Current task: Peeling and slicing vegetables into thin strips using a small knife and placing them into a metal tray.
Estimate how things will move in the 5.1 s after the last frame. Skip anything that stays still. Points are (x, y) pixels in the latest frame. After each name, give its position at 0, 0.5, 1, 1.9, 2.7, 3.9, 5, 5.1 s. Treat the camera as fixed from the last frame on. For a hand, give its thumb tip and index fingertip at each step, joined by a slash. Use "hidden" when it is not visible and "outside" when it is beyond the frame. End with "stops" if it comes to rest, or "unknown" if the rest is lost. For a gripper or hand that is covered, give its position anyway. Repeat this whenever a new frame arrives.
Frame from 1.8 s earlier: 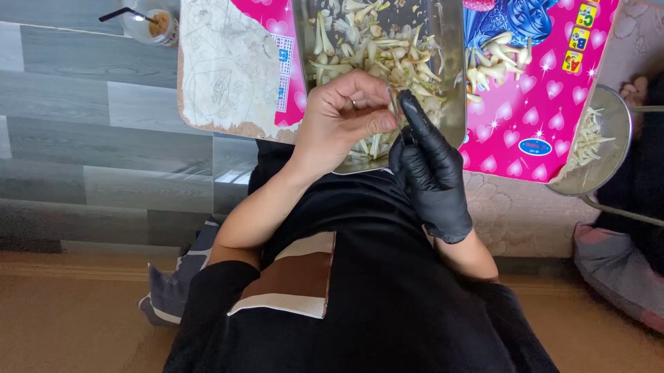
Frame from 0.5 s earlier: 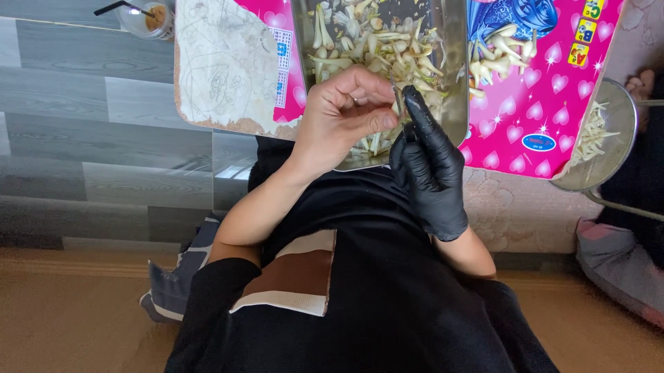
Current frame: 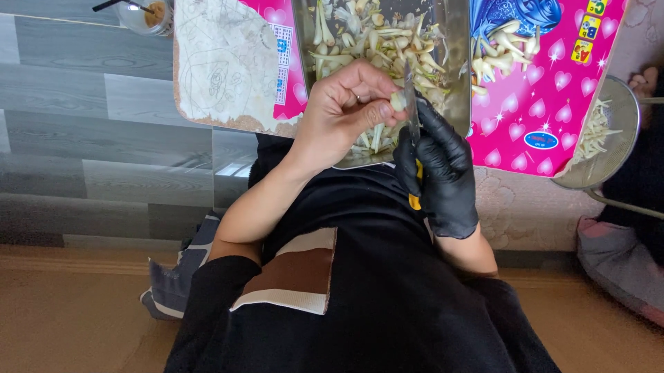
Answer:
small knife with yellow handle: (413, 116) (411, 124) (410, 127) (447, 124) (404, 123) (402, 124) (442, 115) (430, 132)
left hand: (393, 107)/(395, 95) (398, 107)/(391, 103) (405, 127)/(392, 103) (392, 108)/(389, 100) (393, 118)/(395, 96) (397, 117)/(387, 94) (393, 99)/(388, 87) (393, 97)/(388, 85)
right hand: (420, 146)/(413, 98) (419, 154)/(414, 106) (412, 153)/(415, 104) (450, 145)/(453, 97) (415, 153)/(411, 107) (413, 155)/(410, 101) (439, 135)/(454, 75) (423, 140)/(437, 79)

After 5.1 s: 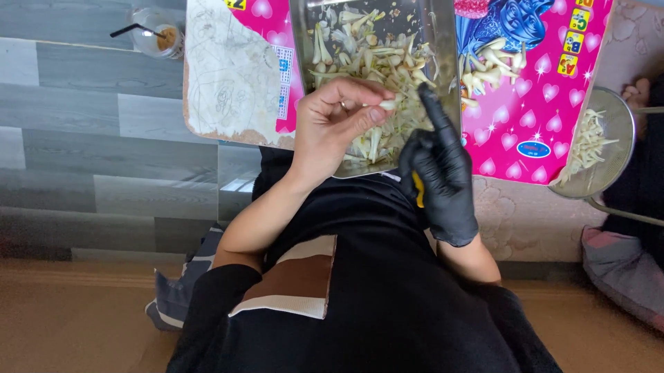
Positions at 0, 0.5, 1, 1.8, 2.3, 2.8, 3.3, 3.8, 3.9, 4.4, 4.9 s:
small knife with yellow handle: (420, 140) (399, 136) (407, 147) (394, 130) (388, 123) (393, 118) (423, 123) (486, 115) (523, 102) (538, 84) (489, 96)
small white scallion bulb: (386, 105) (377, 113) (386, 114) (381, 118) (380, 125) (386, 126) (387, 117) (427, 152) (473, 111) (486, 103) (499, 95)
left hand: (384, 109)/(379, 98) (388, 116)/(378, 101) (389, 115)/(389, 97) (386, 116)/(390, 103) (384, 124)/(381, 119) (391, 126)/(387, 119) (392, 124)/(389, 100) (414, 158)/(424, 135) (388, 110)/(400, 92) (374, 52)/(373, 68) (388, 83)/(402, 73)
right hand: (413, 148)/(424, 92) (401, 151)/(400, 107) (404, 137)/(404, 121) (392, 154)/(403, 115) (399, 150)/(405, 122) (401, 146)/(409, 118) (431, 134)/(424, 98) (439, 133)/(460, 135) (497, 99)/(509, 83) (512, 109)/(525, 80) (482, 130)/(478, 96)

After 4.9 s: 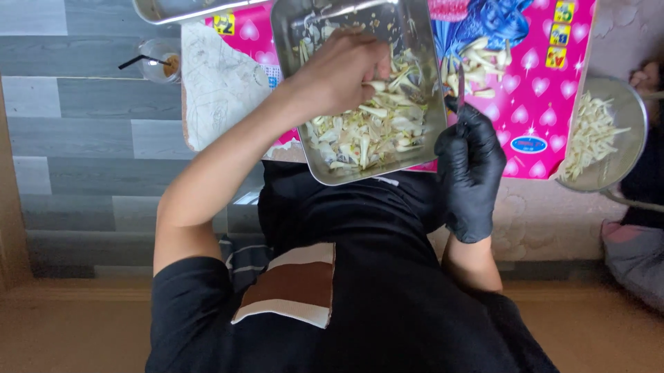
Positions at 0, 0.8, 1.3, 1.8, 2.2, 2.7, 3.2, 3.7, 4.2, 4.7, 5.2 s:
small knife with yellow handle: (461, 98) (384, 147) (382, 145) (380, 134) (397, 144) (382, 153) (379, 152) (377, 141) (378, 141) (381, 148) (380, 147)
small white scallion bulb: (376, 85) (368, 141) (363, 148) (368, 147) (368, 145) (360, 138) (352, 144) (354, 146) (349, 135) (363, 135) (366, 136)
left hand: (370, 93)/(382, 82) (383, 145)/(382, 126) (382, 142)/(371, 144) (381, 143)/(373, 144) (383, 151)/(376, 139) (368, 145)/(381, 128) (372, 146)/(380, 132) (377, 147)/(382, 140) (365, 140)/(374, 126) (358, 144)/(379, 132) (360, 143)/(381, 131)
right hand: (455, 132)/(452, 99) (397, 170)/(398, 139) (393, 166)/(395, 137) (392, 157)/(398, 142) (401, 150)/(406, 125) (400, 172)/(399, 141) (395, 168)/(395, 150) (397, 156)/(399, 143) (396, 162)/(397, 124) (404, 164)/(397, 142) (405, 166)/(395, 144)

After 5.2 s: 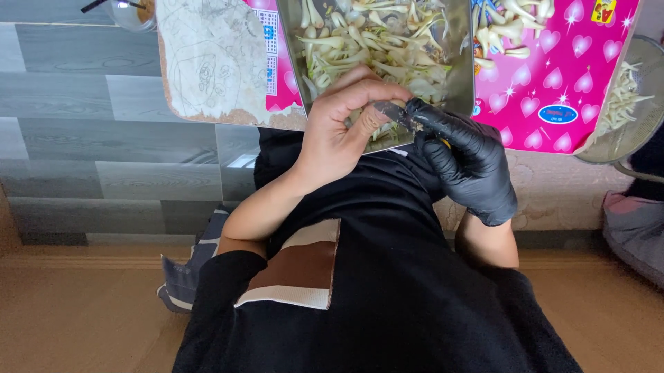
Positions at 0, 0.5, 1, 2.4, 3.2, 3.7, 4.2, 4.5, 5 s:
small knife with yellow handle: (399, 115) (396, 116) (416, 93) (390, 99) (454, 101) (599, 17) (629, 48) (604, 75) (610, 83)
small white scallion bulb: (390, 103) (390, 105) (391, 111) (405, 118) (407, 121) hidden hidden hidden hidden
small white scallion bulb: hidden hidden hidden hidden hidden hidden outside (374, 7) (371, 54)
left hand: (383, 113)/(407, 96) (381, 116)/(406, 97) (407, 118)/(412, 105) (411, 119)/(403, 114) (404, 118)/(406, 109) outside/(347, 5) outside (366, 17)/(372, 5) (365, 53)/(362, 34)
right hand: (427, 139)/(417, 111) (427, 138)/(416, 112) (433, 125)/(431, 98) (421, 117)/(421, 97) (409, 127)/(448, 80) (549, 32)/outside (595, 70)/(628, 28) (571, 84)/(647, 41) (598, 102)/(608, 52)

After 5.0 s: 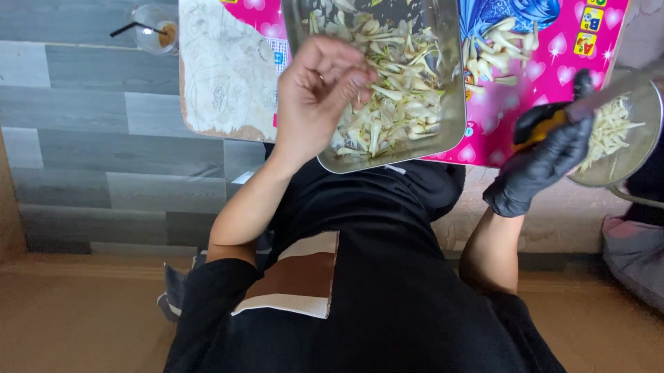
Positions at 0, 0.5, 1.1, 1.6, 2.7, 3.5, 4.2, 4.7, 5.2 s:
small knife with yellow handle: (586, 106) (425, 118) (386, 118) (387, 113) (380, 118) (380, 109) stops
small white scallion bulb: (369, 75) (397, 110) (385, 111) (382, 119) (381, 111) (384, 108) stops
left hand: (364, 74)/(361, 57) (397, 118)/(396, 97) (391, 119)/(386, 103) (388, 122)/(378, 116) (379, 118)/(376, 103) (385, 118)/(373, 113) stops
right hand: (576, 122)/(583, 78) (441, 139)/(454, 97) (400, 141)/(404, 108) (397, 140)/(405, 109) (399, 142)/(400, 110) stops

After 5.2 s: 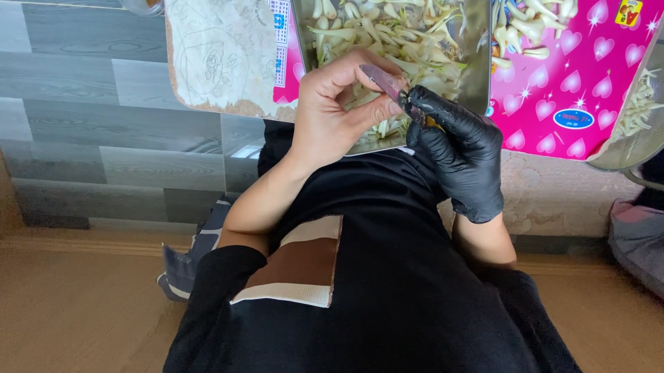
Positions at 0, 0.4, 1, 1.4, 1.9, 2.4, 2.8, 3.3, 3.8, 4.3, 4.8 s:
small knife with yellow handle: (395, 91) (390, 94) (395, 110) (393, 106) (395, 100) (394, 99) (395, 97) (391, 103) (393, 98) (429, 99) (393, 104)
small white scallion bulb: (403, 84) (401, 90) (401, 95) (399, 93) (403, 95) (404, 90) (405, 90) (402, 94) (404, 92) (407, 97) (402, 93)
left hand: (401, 105)/(392, 97) (397, 110)/(395, 90) (388, 115)/(381, 105) (395, 114)/(391, 104) (400, 118)/(390, 113) (401, 108)/(398, 83) (402, 104)/(400, 82) (401, 110)/(398, 90) (407, 115)/(402, 100) (406, 109)/(400, 94) (392, 98)/(399, 88)
right hand: (420, 125)/(418, 93) (419, 126)/(416, 97) (414, 130)/(417, 97) (417, 125)/(413, 105) (421, 123)/(419, 100) (418, 126)/(419, 96) (419, 124)/(420, 93) (417, 127)/(419, 100) (418, 125)/(421, 101) (437, 123)/(430, 85) (416, 127)/(418, 96)

